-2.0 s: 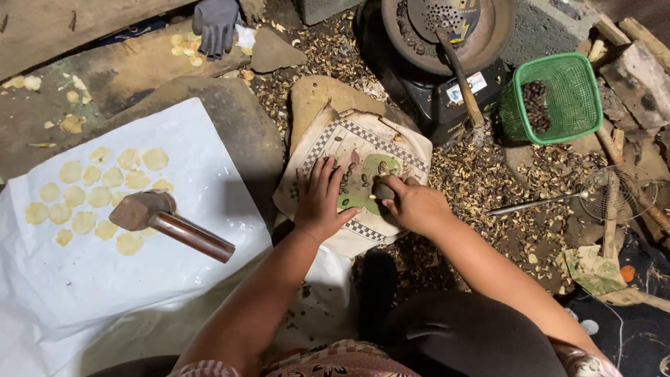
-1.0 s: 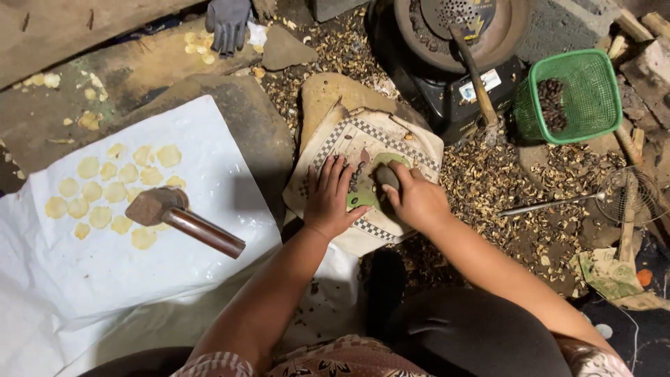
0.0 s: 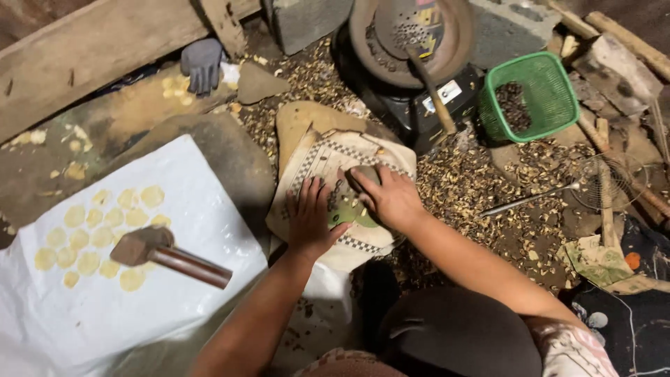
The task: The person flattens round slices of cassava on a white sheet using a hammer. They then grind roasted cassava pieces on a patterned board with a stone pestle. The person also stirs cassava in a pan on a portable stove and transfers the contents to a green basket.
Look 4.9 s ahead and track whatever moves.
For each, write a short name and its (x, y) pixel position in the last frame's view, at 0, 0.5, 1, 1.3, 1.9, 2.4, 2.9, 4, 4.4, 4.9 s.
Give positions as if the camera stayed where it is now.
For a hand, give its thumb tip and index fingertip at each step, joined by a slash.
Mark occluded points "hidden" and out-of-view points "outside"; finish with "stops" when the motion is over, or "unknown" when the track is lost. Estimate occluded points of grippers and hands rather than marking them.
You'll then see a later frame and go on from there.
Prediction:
round grey stone pestle: (363, 177) (362, 188) (362, 188) (357, 188) (362, 172) (337, 170) (345, 159) (336, 158) (372, 158) (379, 165)
left hand: (352, 224)/(329, 187) (351, 223)/(328, 185) (350, 223)/(327, 185) (347, 226)/(324, 187) (329, 168)/(329, 163) (339, 195)/(325, 178) (334, 181)/(326, 175) (330, 194)/(322, 174) (327, 225)/(330, 207) (322, 221)/(327, 206)
right hand: (363, 195)/(356, 169) (454, 129)/(464, 135) (423, 150)/(430, 146) (360, 206)/(354, 174) (362, 183)/(367, 162) (344, 180)/(340, 158) (350, 170)/(347, 152) (340, 170)/(343, 154) (366, 175)/(362, 153) (343, 180)/(344, 174)

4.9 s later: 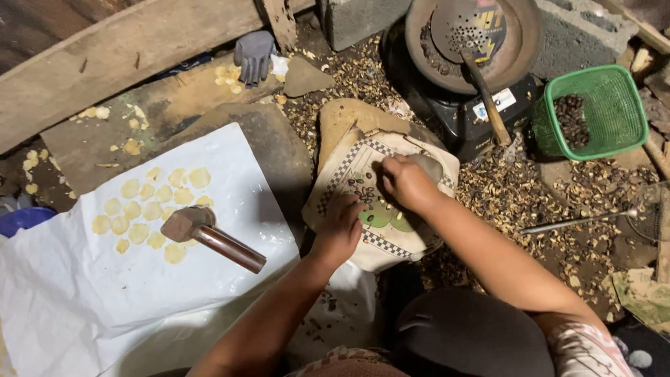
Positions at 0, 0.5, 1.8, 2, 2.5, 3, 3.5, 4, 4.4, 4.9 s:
handful of pale peeled kernels: hidden hidden hidden hidden hidden hidden (382, 212) (370, 210) (357, 205) (72, 235)
left hand: (360, 219)/(367, 205) (381, 222)/(381, 215) (380, 201)/(383, 200) (378, 199)/(379, 200) (381, 198)/(376, 198) (378, 191)/(388, 200) (402, 213)/(401, 200) (365, 191)/(378, 193) (363, 186)/(368, 192) (53, 213)/(83, 212)
right hand: (383, 180)/(385, 174) (384, 219)/(388, 230) (401, 217)/(400, 210) (395, 210)/(393, 203) (410, 208)/(407, 206) (393, 211)/(387, 203) (402, 198)/(403, 215) (398, 235)/(395, 224) (423, 177)/(419, 179) (239, 256)/(243, 236)

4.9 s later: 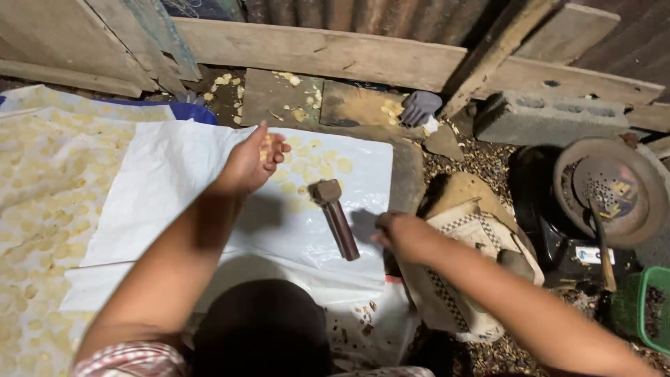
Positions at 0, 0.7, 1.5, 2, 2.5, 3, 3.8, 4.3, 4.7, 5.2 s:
metal hammer: (333, 213) (372, 219) (360, 182) (358, 178) (364, 177) (350, 202) (363, 180) (392, 150) (367, 170) (367, 165)
handful of pale peeled kernels: (266, 150) hidden hidden hidden hidden hidden (289, 172) hidden hidden hidden
left hand: (269, 129)/(283, 140) (307, 169)/(311, 165) (309, 171)/(310, 161) (304, 172)/(304, 163) (318, 181)/(324, 175) (305, 176)/(306, 160) (293, 175)/(292, 170) (349, 168)/(347, 165) (297, 151)/(300, 147) (291, 176)/(293, 171)
right hand: (374, 238)/(378, 226) (359, 227)/(374, 230) (349, 188)/(368, 188) (347, 186)/(365, 188) (350, 188)/(367, 194) (341, 211)/(360, 215) (350, 195)/(370, 197) (378, 162)/(384, 169) (358, 176)/(377, 181) (358, 172)/(376, 176)

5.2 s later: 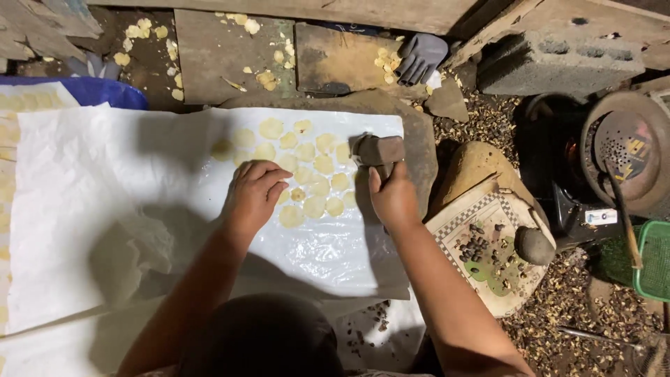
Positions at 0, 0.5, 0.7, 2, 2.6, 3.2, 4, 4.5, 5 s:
metal hammer: (382, 157) (388, 148) (426, 150) (403, 154) (388, 167) (434, 120) (367, 132) (362, 134) (364, 112)
left hand: (287, 187)/(288, 180) (318, 176)/(325, 174) (362, 173)/(368, 161) (246, 183)/(246, 155) (268, 182)/(270, 179) (343, 139)/(348, 113) (309, 206)/(286, 164) stops
right hand: (374, 169)/(394, 169) (375, 165)/(394, 167) (411, 169)/(426, 177) (383, 172)/(405, 177) (381, 178)/(404, 174) (411, 142)/(427, 141) (361, 145)/(385, 144) (354, 146)/(374, 151) (359, 127)/(377, 131)

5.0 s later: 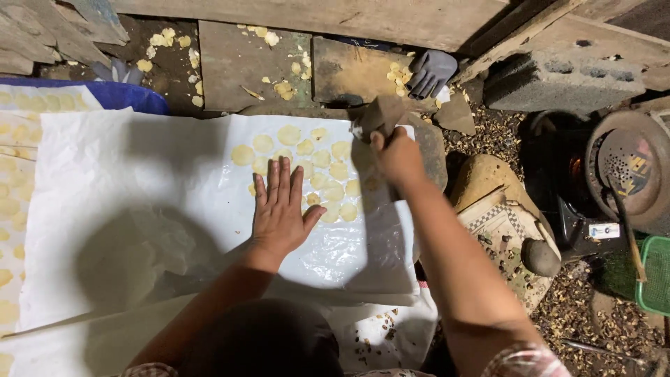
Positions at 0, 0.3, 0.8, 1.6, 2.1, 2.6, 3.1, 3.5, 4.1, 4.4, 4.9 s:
metal hammer: (381, 121) (382, 140) (344, 206) (352, 219) stops
perforated spatula with wooden handle: (618, 199) (618, 199) (618, 199) (634, 214) outside outside (628, 201) outside outside (668, 219) (668, 219)
left hand: (326, 210)/(300, 169) (327, 209)/(299, 168) (308, 210)/(296, 172) (230, 257)/(251, 235) (386, 317)/(394, 282) (386, 339)/(393, 295) (390, 341)/(396, 294) (399, 342)/(406, 295) (409, 354)/(425, 314) (438, 306)/(443, 278) (482, 285)/(496, 275)
right hand: (376, 136)/(392, 140) (373, 152)/(391, 157) (350, 234)/(364, 219) outside/(668, 278) outside outside (638, 246)/(632, 236) (665, 270)/outside outside (539, 263)/(541, 243) (537, 305)/(537, 298)

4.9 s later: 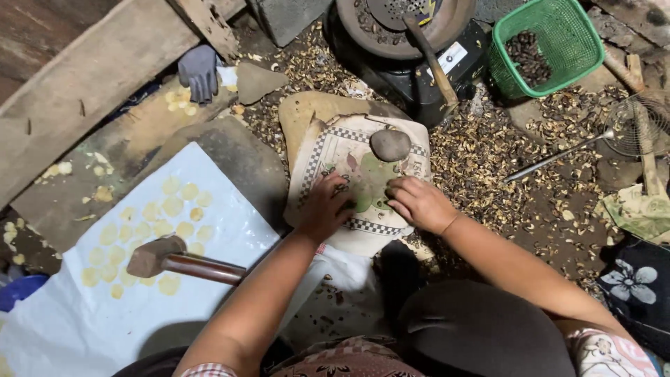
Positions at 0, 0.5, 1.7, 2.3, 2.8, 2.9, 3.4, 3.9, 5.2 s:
round grey stone pestle: (390, 145) (407, 145) (381, 184) (384, 176) (372, 168) (377, 164) (373, 166) (367, 158) (358, 157)
left hand: (353, 211)/(351, 196) (377, 185)/(371, 180) (355, 187)/(355, 177) (362, 180)/(361, 175) (354, 182)/(352, 175) (353, 182)/(349, 173) (357, 176)/(354, 167) (339, 176)/(340, 167) (346, 178)/(340, 169)
right hand: (391, 197)/(391, 190) (419, 137)/(412, 130) (384, 195)/(383, 172) (386, 188)/(394, 171) (373, 179)/(372, 157) (377, 175)/(380, 154) (373, 178)/(370, 157) (367, 170)/(369, 148) (360, 166)/(365, 145)

